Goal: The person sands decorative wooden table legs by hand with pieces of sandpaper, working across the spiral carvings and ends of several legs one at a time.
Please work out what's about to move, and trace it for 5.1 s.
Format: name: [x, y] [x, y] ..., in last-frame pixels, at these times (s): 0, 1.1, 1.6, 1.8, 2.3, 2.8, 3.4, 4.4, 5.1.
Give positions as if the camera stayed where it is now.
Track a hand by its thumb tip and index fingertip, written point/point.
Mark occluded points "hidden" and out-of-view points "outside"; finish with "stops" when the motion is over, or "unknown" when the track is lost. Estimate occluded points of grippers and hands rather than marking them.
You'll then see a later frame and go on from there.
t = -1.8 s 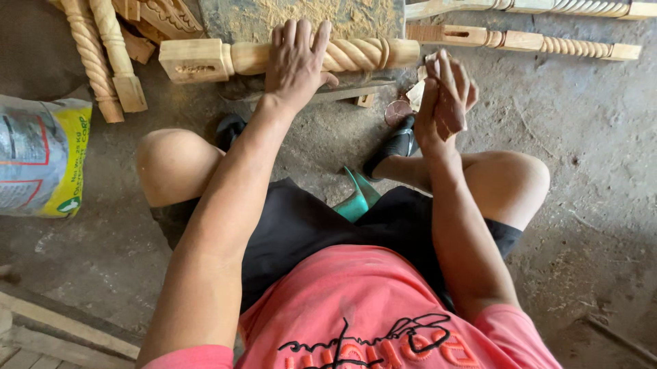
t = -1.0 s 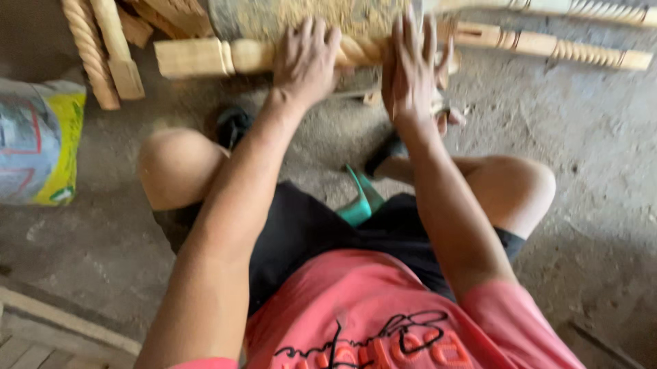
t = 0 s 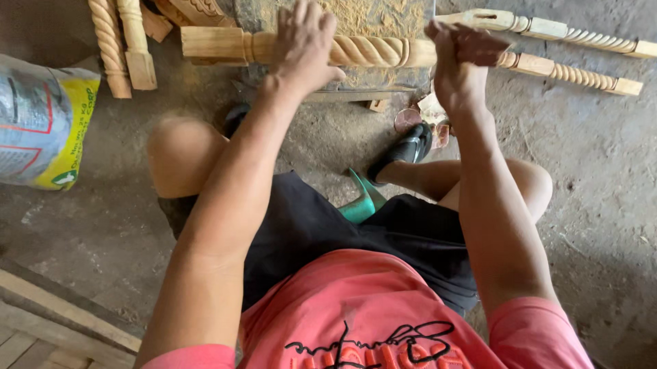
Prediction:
spiral-carved wooden table leg: [311, 49] [322, 48] [321, 44] [321, 44] [321, 44] [321, 44] [321, 44] [348, 66] [348, 67]
reddish-brown sandpaper piece: [476, 46] [367, 40] [410, 75] [369, 98] [380, 88] [367, 128] [380, 124] [385, 68] [380, 48]
left hand: [337, 75]/[334, 26] [322, 54]/[320, 26] [379, 77]/[360, 16] [379, 121]/[377, 64] [351, 111]/[353, 109] [364, 119]/[361, 119] [375, 112]/[354, 87] [324, 83]/[301, 34] [301, 58]/[299, 49]
right hand: [440, 35]/[435, 40] [369, 28]/[365, 12] [409, 105]/[408, 102] [384, 119]/[395, 116] [416, 87]/[418, 74] [382, 110]/[377, 105] [384, 101]/[386, 106] [371, 64]/[379, 70] [354, 49]/[365, 60]

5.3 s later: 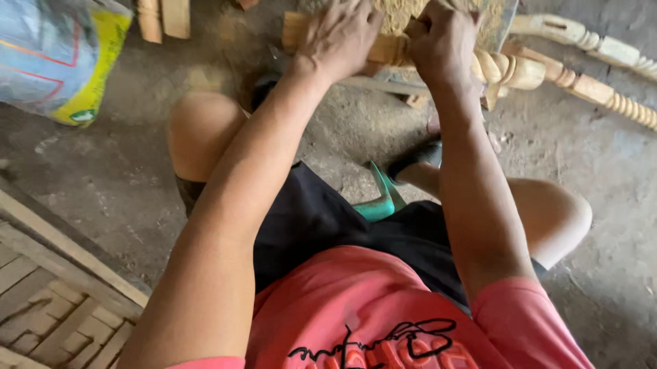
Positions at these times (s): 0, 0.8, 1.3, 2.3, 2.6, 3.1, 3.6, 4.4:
reddish-brown sandpaper piece: [436, 25] [443, 19] [459, 39] [479, 43] [479, 34] [470, 38] [468, 44] [486, 56]
left hand: [363, 18]/[375, 2] [370, 27]/[373, 7] [363, 30]/[370, 10] [370, 45]/[369, 7] [372, 53]/[367, 20] [372, 38]/[367, 24] [362, 29]/[367, 11] unknown
right hand: [423, 19]/[428, 27] [442, 29]/[441, 38] [431, 37]/[440, 43] [431, 32]/[433, 43] [429, 28]/[435, 45] [426, 18]/[428, 27] [415, 29]/[418, 47] [431, 49]/[437, 52]

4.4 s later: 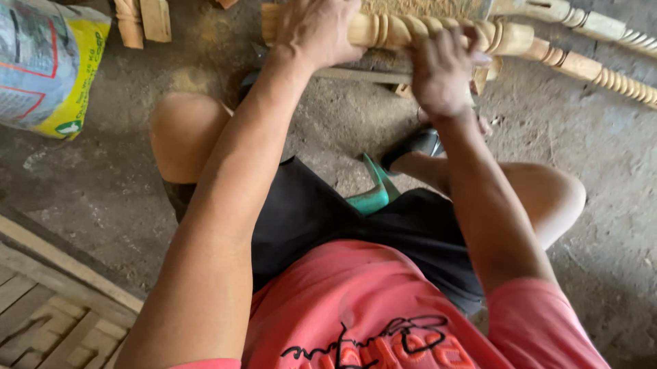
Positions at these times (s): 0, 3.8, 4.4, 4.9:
reddish-brown sandpaper piece: [470, 46] [488, 76] [498, 72] [500, 71]
right hand: [416, 42]/[421, 45] [438, 22]/[444, 30] [448, 22]/[449, 35] [442, 4]/[440, 15]

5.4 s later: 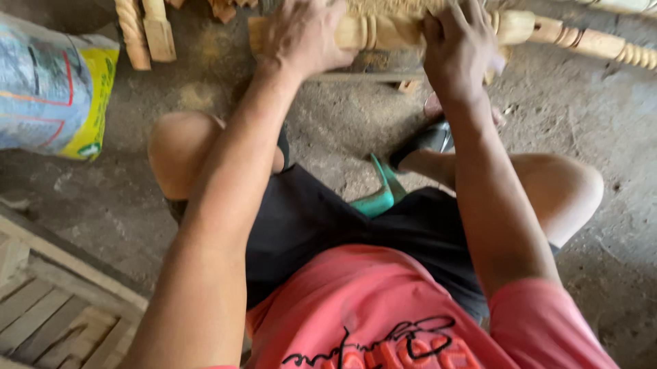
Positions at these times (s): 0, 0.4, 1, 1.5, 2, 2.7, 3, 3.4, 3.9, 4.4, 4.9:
spiral-carved wooden table leg: [392, 32] [391, 37] [387, 34] [390, 35] [389, 39] stops
reddish-brown sandpaper piece: [494, 62] [493, 65] [492, 69] [484, 73] [487, 77] [479, 85] [481, 81] [453, 68] [432, 79] [417, 61] [427, 87]
left hand: [345, 51]/[340, 7] [348, 58]/[330, 24] [346, 57]/[332, 19] [346, 65]/[334, 30] [347, 60]/[336, 22] [347, 62]/[335, 25] [347, 59]/[335, 26] [346, 59]/[335, 29] [338, 35]/[330, 32] [338, 37]/[327, 33] [334, 29]/[328, 29]
right hand: [437, 19]/[436, 24] [426, 15]/[431, 26] [445, 19]/[450, 22] [437, 30]/[439, 36] [445, 22]/[449, 26] [438, 25]/[446, 27] [432, 22]/[442, 23] [397, 18]/[407, 19] [372, 27]/[380, 25] [374, 24]/[381, 14] [372, 23]/[380, 23]

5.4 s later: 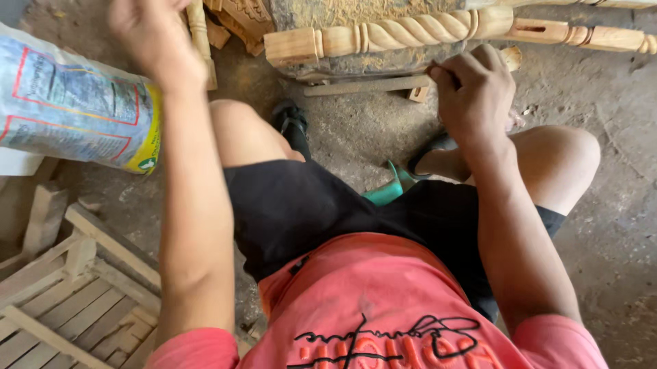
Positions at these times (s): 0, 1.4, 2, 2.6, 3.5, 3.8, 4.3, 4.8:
spiral-carved wooden table leg: [390, 34] [390, 34] [390, 34] [390, 34] [395, 37] [410, 37] [421, 50] [421, 47]
reddish-brown sandpaper piece: hidden [341, 83] [347, 104] [361, 117] [423, 98] [429, 77] [381, 42] [375, 49]
right hand: [431, 69]/[442, 73] [354, 142]/[345, 137] [367, 133]/[350, 105] [373, 119]/[367, 78] [396, 75]/[388, 67] [399, 57]/[390, 56] [368, 35]/[373, 33] [367, 47]/[368, 46]

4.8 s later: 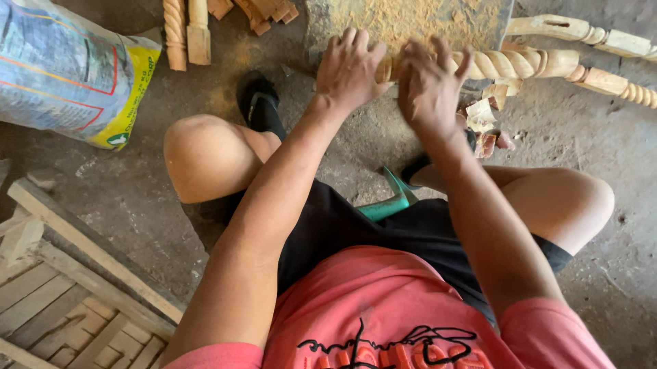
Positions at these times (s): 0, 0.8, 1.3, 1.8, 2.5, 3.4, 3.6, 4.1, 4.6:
reddish-brown sandpaper piece: [416, 64] [406, 97] [406, 91] [402, 91] [385, 97] [425, 53] [417, 57] [401, 59] [451, 38]
left hand: [386, 79]/[372, 56] [377, 64]/[374, 55] [376, 74]/[366, 58] [379, 73]/[372, 58] [377, 74]/[373, 59] [366, 76]/[371, 58] [376, 77]/[372, 60] [383, 67]/[367, 56] [376, 73]/[367, 57]
right hand: [410, 60]/[406, 57] [409, 67]/[402, 58] [404, 69]/[398, 60] [400, 73]/[397, 63] [407, 74]/[397, 66] [414, 59]/[402, 52] [410, 69]/[399, 64] [395, 63]/[393, 61] [409, 45]/[401, 60]

